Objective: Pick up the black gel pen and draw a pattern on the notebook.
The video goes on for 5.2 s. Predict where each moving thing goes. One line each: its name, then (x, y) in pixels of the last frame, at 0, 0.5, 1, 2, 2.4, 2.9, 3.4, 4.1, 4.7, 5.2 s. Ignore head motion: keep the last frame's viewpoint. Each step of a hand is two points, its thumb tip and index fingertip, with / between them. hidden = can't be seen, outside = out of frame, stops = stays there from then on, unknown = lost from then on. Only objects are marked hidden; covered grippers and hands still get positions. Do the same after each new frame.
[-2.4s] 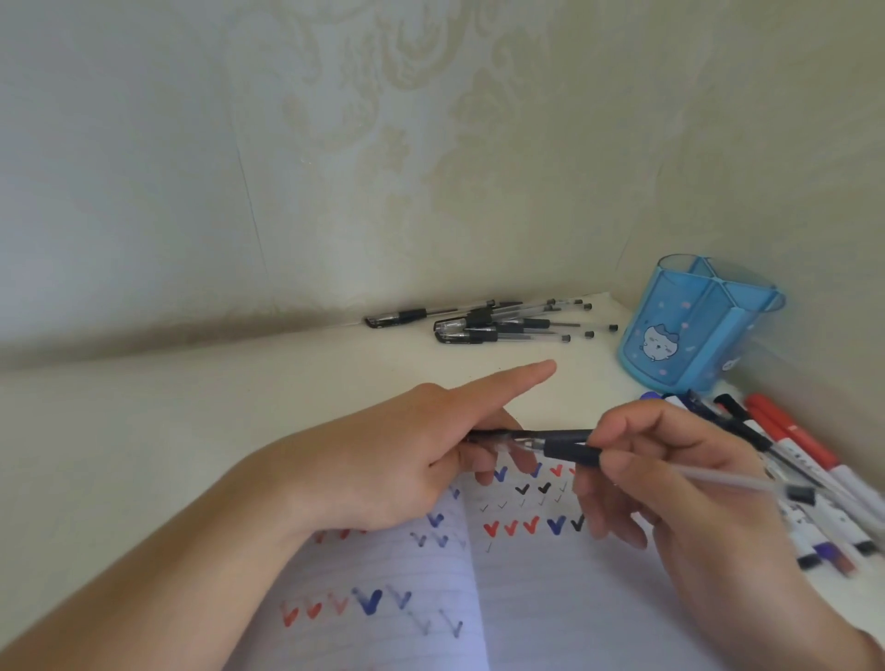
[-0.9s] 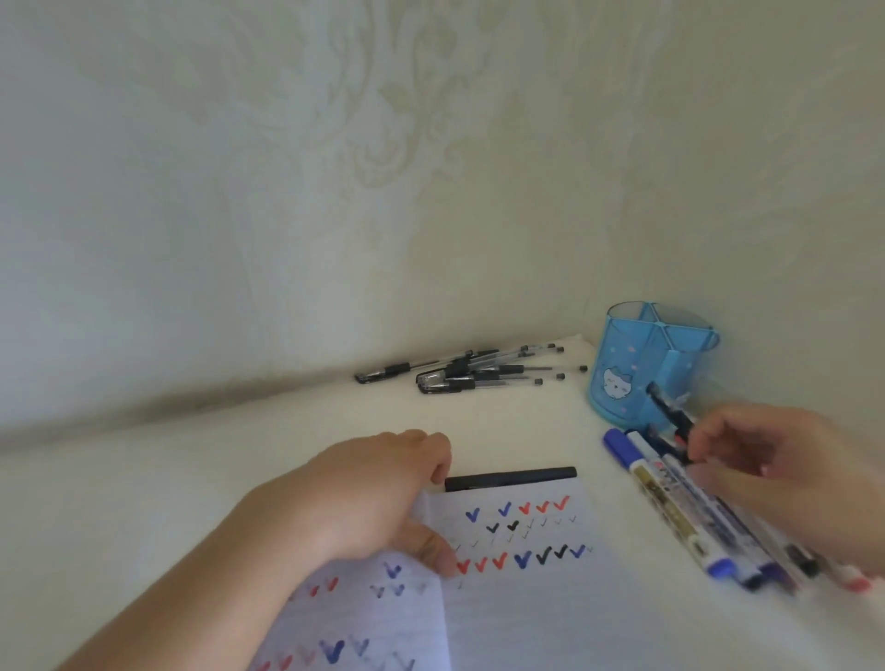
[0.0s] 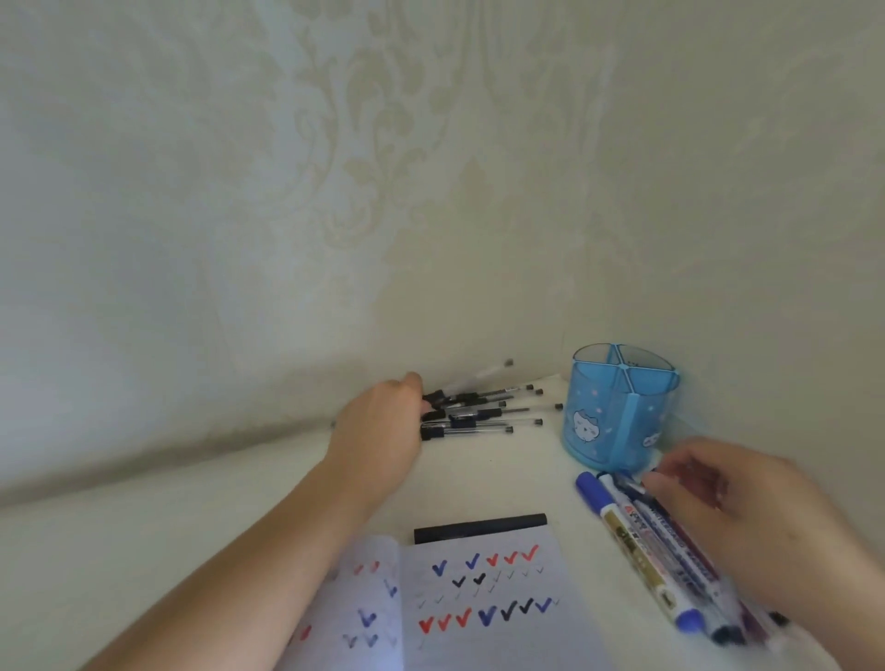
black gel pen with clear barrel: (703, 531) (721, 544) (721, 544) (721, 544) (721, 544) (721, 544) (721, 544) (721, 544) hidden hidden
black gel pen with clear barrel: (449, 389) (591, 633) (614, 553) (540, 585) (542, 582) (602, 526) (549, 527) (559, 544) (748, 516) (716, 522)
solid black pen: (480, 528) (480, 528) (480, 528) (480, 528) (480, 528) (480, 528) hidden hidden (473, 522) (505, 486)
left hand: (425, 393)/(420, 397) (515, 592)/(508, 605) (431, 478)/(459, 487) (466, 522)/(475, 497) (467, 520)/(480, 497) (462, 498)/(475, 451) (472, 512)/(487, 460) (483, 531)/(484, 470) (444, 511)/(442, 516) (449, 483)/(453, 482)

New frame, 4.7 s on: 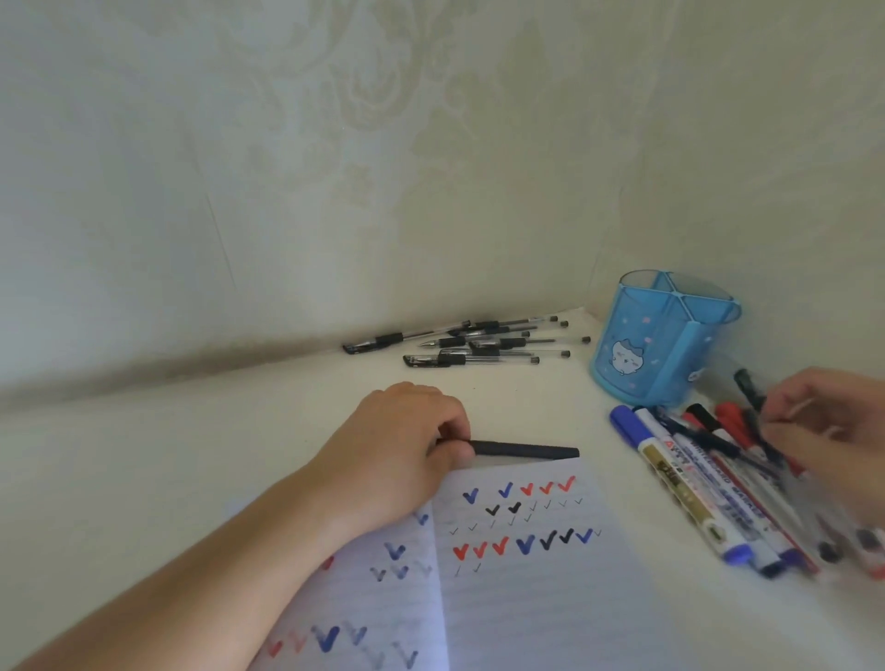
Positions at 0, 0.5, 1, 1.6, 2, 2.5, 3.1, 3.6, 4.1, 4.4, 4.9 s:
solid black pen: (509, 450) (559, 411) (584, 499) (587, 547) (593, 548) (617, 486) (585, 471) (550, 427) (511, 405) (117, 594) outside
left hand: (475, 437)/(472, 443) (489, 406)/(498, 404) (547, 470)/(548, 482) (497, 417)/(523, 373) (508, 437)/(534, 402) (491, 432)/(524, 417) (528, 451)/(558, 407) (514, 435)/(530, 384) (436, 404)/(438, 377) (38, 428)/(67, 405) unknown
right hand: (746, 441)/(746, 417) (707, 403)/(674, 375) (549, 509)/(567, 512) (535, 537)/(555, 555) (540, 539)/(563, 562) (549, 502)/(592, 489) (560, 489)/(559, 464) (591, 458)/(601, 420) (601, 365)/(602, 369) (162, 461)/(177, 462) outside

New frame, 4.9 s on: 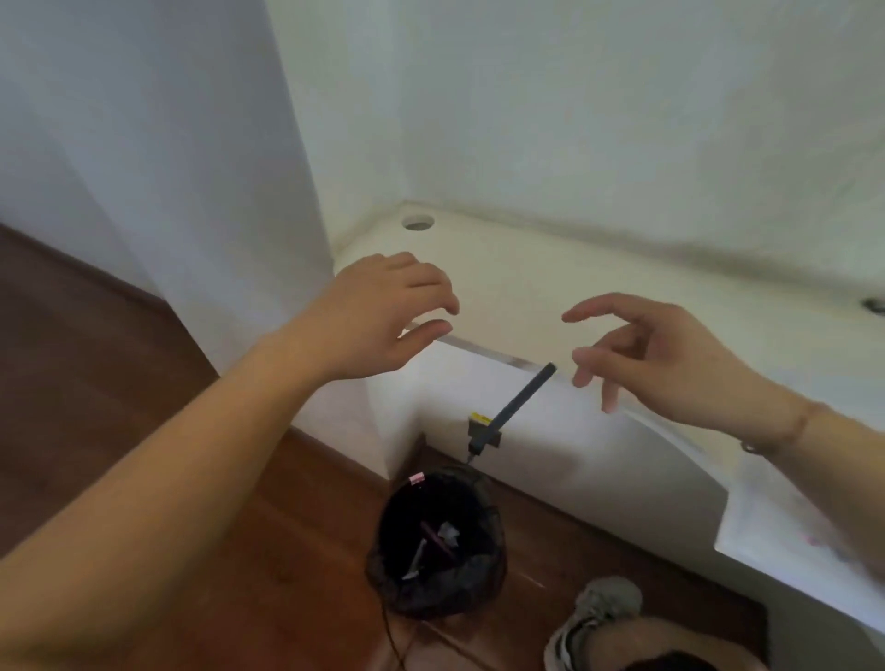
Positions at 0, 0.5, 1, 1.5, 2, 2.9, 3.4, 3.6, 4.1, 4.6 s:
black gel pen with clear barrel: (877, 306) (877, 306) outside outside outside outside outside outside outside outside
left hand: (448, 322)/(451, 310) (678, 265)/(680, 254) outside outside outside outside outside outside outside outside
right hand: (572, 350)/(565, 331) outside outside outside outside outside outside outside outside outside

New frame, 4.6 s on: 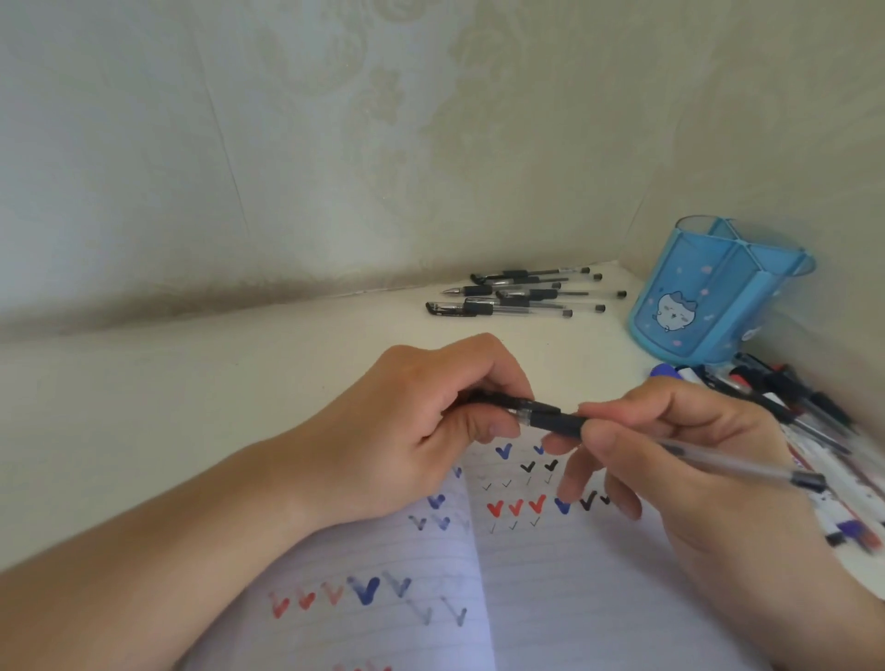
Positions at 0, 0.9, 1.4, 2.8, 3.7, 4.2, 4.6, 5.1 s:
black gel pen with clear barrel: (650, 443) (644, 492) (807, 439) (823, 428) (823, 428) (823, 428) hidden hidden
black gel pen with clear barrel: (499, 310) (499, 310) (499, 310) (652, 501) (664, 452) (674, 434) (686, 428) (635, 447)
left hand: (524, 403)/(529, 393) (529, 417)/(538, 392) (485, 377)/(465, 298) (561, 487)/(562, 451) (472, 417)/(485, 442) (499, 422)/(510, 430) (510, 404)/(559, 313) (527, 409)/(592, 302)
right hand: (592, 447)/(582, 446) (555, 472)/(568, 433) (766, 438)/(748, 416) (610, 451)/(581, 453) (586, 465)/(627, 474) (563, 415)/(627, 457) (624, 432)/(616, 410) (583, 436)/(572, 438)

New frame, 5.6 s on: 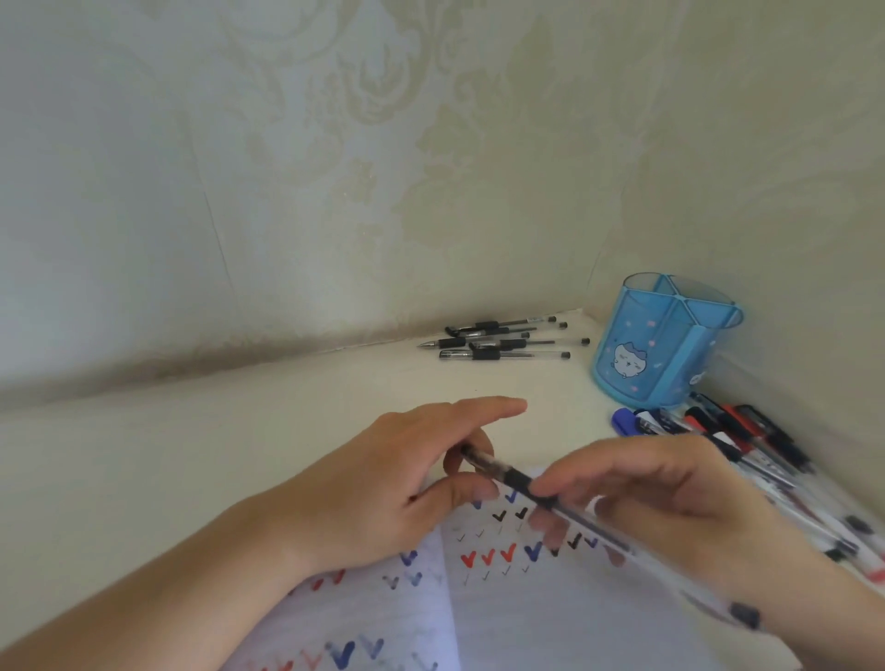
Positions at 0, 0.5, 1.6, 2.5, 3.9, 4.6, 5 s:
black gel pen with clear barrel: (602, 531) (731, 490) hidden (740, 491) hidden hidden hidden
black gel pen with clear barrel: (505, 354) (505, 354) (502, 365) (597, 572) (649, 502) (618, 499) (601, 510)
left hand: (506, 480)/(534, 392) (484, 478)/(507, 429) (456, 435)/(468, 371) (518, 534)/(520, 546) (486, 485)/(509, 447) (490, 476)/(513, 449) (497, 471)/(523, 462)
right hand: (578, 512)/(528, 507) (680, 478)/(686, 458) (541, 357)/(532, 349) (517, 557)/(534, 555) (550, 511)/(603, 532) (585, 526)/(570, 487) (562, 541)/(546, 518)

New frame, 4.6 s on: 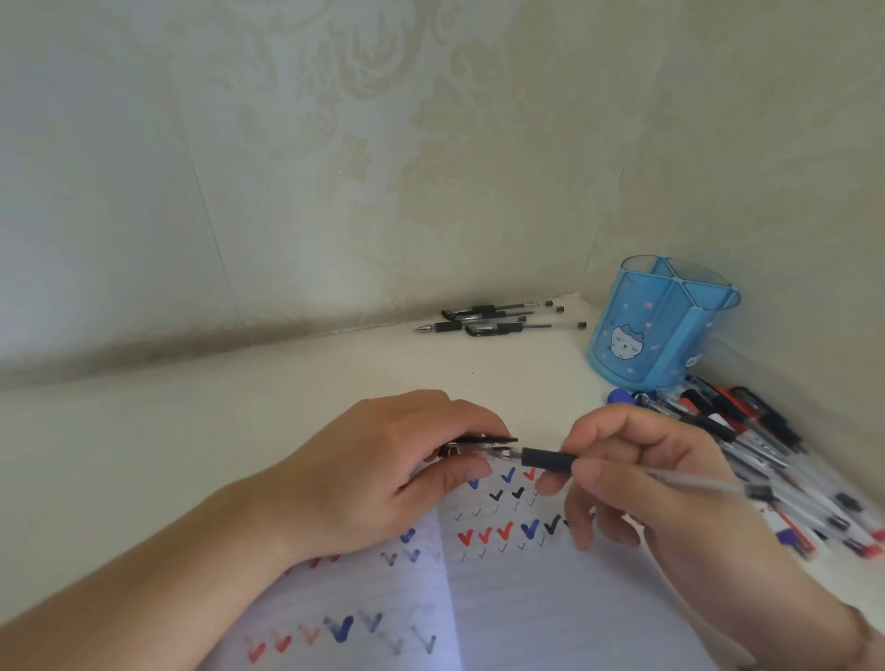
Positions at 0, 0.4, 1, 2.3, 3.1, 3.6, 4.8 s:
black gel pen with clear barrel: (619, 472) (603, 482) (572, 499) hidden hidden (769, 512) (769, 512)
black gel pen with clear barrel: (526, 327) (526, 327) (526, 327) (526, 327) (481, 357) (550, 487) (678, 480)
left hand: (489, 454)/(512, 428) (497, 448)/(523, 440) (489, 445)/(494, 417) (468, 424)/(488, 394) (445, 388)/(434, 331) (500, 470)/(487, 457) (485, 461)/(471, 438)
right hand: (586, 499)/(570, 463) (562, 515)/(546, 492) (546, 537)/(515, 487) (612, 390)/(633, 392) (475, 353)/(470, 346) (536, 459)/(517, 455) (540, 486)/(589, 508)

